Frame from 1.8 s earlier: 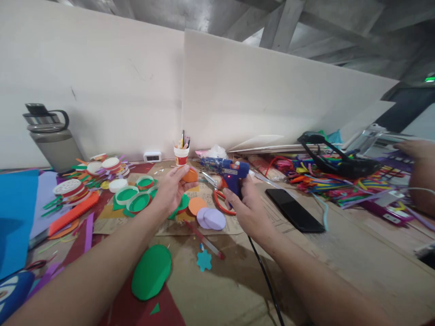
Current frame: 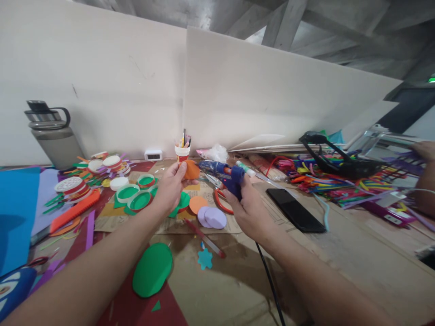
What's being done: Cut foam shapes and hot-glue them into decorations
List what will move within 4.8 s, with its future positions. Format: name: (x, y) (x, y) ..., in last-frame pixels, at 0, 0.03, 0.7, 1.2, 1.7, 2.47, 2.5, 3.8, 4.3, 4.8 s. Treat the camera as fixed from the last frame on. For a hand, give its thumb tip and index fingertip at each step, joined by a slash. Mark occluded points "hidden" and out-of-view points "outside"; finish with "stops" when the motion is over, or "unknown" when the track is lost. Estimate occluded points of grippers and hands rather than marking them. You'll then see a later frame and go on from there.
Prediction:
blue hot glue gun: (228, 176) (228, 176) (227, 177) (228, 176) (227, 177) (228, 176) (228, 176) (239, 169) stops
orange foam disc: (192, 170) (192, 170) (188, 168) (193, 173) (189, 168) (193, 172) (193, 172) (189, 170) (193, 173) (198, 177)
left hand: (190, 160)/(192, 166) (191, 161)/(193, 167) (186, 158)/(188, 163) (194, 163)/(196, 168) (187, 158)/(190, 163) (191, 161)/(194, 167) (191, 161)/(194, 167) (200, 168)/(194, 167) (207, 174)/(199, 173) (200, 165)/(199, 172)
right hand: (227, 189)/(223, 175) (227, 189)/(224, 175) (226, 190)/(222, 175) (227, 189)/(223, 176) (226, 189)/(223, 176) (227, 189)/(225, 178) (227, 189)/(225, 178) (231, 180)/(235, 177) (229, 181)/(231, 177) (233, 177)/(236, 174)

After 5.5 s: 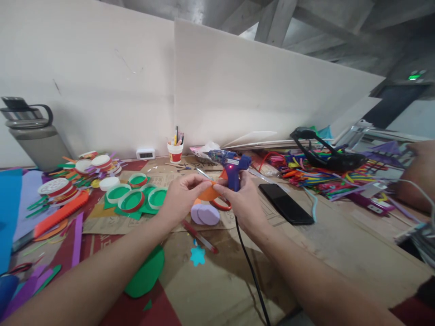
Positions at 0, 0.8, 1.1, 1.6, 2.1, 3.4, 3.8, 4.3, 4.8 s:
orange foam disc: (207, 192) (206, 190) (207, 190) (207, 183) (209, 182) (210, 182) (210, 183) (208, 186) (204, 189)
left hand: (212, 182)/(212, 184) (207, 176)/(204, 183) (208, 181)/(204, 185) (204, 185)/(202, 181) (214, 183)/(207, 180) (214, 177)/(211, 172) (215, 180)/(212, 174) (216, 182)/(208, 180) (212, 184)/(207, 186)
right hand: (214, 182)/(227, 173) (214, 181)/(223, 176) (216, 178)/(223, 178) (211, 183)/(220, 177) stops

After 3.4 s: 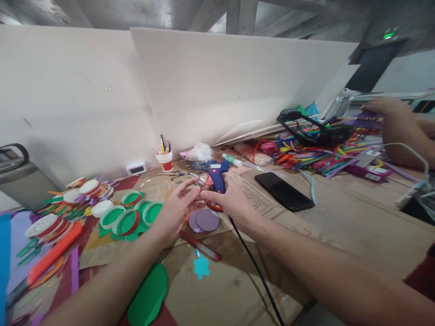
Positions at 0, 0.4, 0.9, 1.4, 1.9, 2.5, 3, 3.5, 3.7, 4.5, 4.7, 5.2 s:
blue hot glue gun: (214, 172) (215, 172) (216, 172) (214, 174) (214, 173) (209, 181) stops
orange foam disc: (200, 190) (200, 191) (198, 195) (195, 198) (193, 197) (169, 186) (173, 187) (173, 186) (169, 184) stops
left hand: (202, 185)/(201, 178) (203, 188)/(201, 181) (205, 189)/(199, 187) (202, 191)/(199, 193) (198, 188)/(195, 190) (170, 176)/(166, 180) (174, 177)/(171, 179) (173, 177)/(170, 179) (169, 175)/(167, 179) stops
right hand: (200, 191)/(209, 183) (201, 189)/(210, 184) (202, 192)/(209, 183) (202, 193)/(208, 184) (204, 191)/(209, 183) (203, 195)/(203, 188) (203, 197)/(202, 189) (203, 197)/(203, 190) (204, 197)/(202, 190) (204, 197)/(203, 188) stops

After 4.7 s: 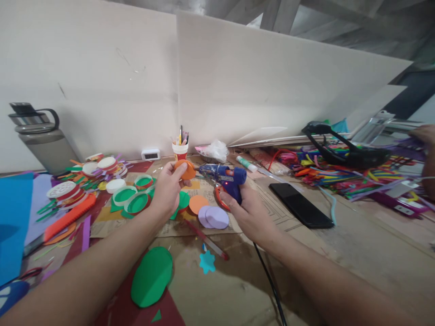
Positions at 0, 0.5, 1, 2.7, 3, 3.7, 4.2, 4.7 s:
blue hot glue gun: (228, 178) (229, 178) (231, 177) (243, 170) (242, 171) (237, 172) stops
orange foam disc: (186, 170) (187, 170) (189, 173) (217, 191) (219, 194) (216, 188) (220, 188) (220, 190)
left hand: (190, 163)/(186, 166) (192, 163)/(187, 164) (195, 165)/(189, 166) (219, 180)/(219, 186) (221, 182)/(220, 188) (221, 182)/(220, 180) (225, 184)/(228, 186) (226, 187)/(229, 189)
right hand: (222, 191)/(221, 181) (224, 190)/(223, 180) (224, 190)/(223, 178) (227, 180)/(235, 181) (227, 179)/(233, 181) (223, 183)/(228, 182) stops

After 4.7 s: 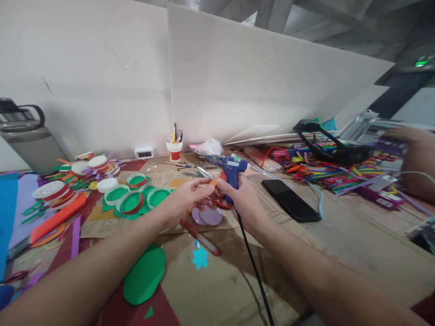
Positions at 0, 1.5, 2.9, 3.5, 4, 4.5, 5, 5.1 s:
blue hot glue gun: (230, 169) (235, 172) (229, 170) (229, 170) (229, 170) (234, 168) (254, 161) (250, 164)
orange foam disc: (213, 187) (209, 182) (204, 192) (203, 192) (204, 194) (202, 180) (193, 185) (193, 193)
left hand: (218, 184)/(221, 186) (214, 195)/(210, 171) (209, 193)/(218, 181) (210, 191)/(219, 183) (209, 192)/(218, 182) (203, 181)/(207, 182) (198, 180)/(197, 180) (200, 189)/(201, 189)
right hand: (216, 178)/(222, 179) (219, 180)/(227, 181) (214, 181)/(224, 178) (214, 182)/(224, 179) (212, 184)/(224, 180) (223, 176)/(232, 176) (239, 166)/(248, 165) (236, 167)/(243, 168)

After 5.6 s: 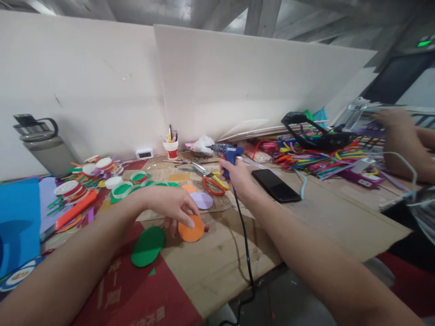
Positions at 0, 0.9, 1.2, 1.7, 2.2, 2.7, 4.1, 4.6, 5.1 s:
blue hot glue gun: (229, 156) (227, 152) (220, 158) (224, 157) (223, 158) (223, 158) hidden (216, 161) hidden
orange foam disc: (189, 189) (188, 187) (191, 170) (195, 194) (189, 234) stops
purple and orange foam disc: (203, 200) (203, 200) (203, 200) (203, 200) (203, 200) (208, 197) (203, 179) (201, 178) (200, 175)
red and clear pen-shaped tool: (205, 227) (205, 227) (205, 227) (205, 227) (200, 211) (195, 214) stops
left hand: (195, 226)/(202, 225) (185, 194)/(193, 179) (193, 179)/(193, 165) (192, 203)/(202, 187) (209, 203)/(210, 195) (210, 200)/(213, 202) (204, 177)/(203, 170) (199, 174)/(198, 169) (200, 173)/(203, 167)
right hand: (218, 159)/(225, 161) (218, 160)/(222, 159) (209, 165)/(215, 163) (213, 163)/(217, 163) stops

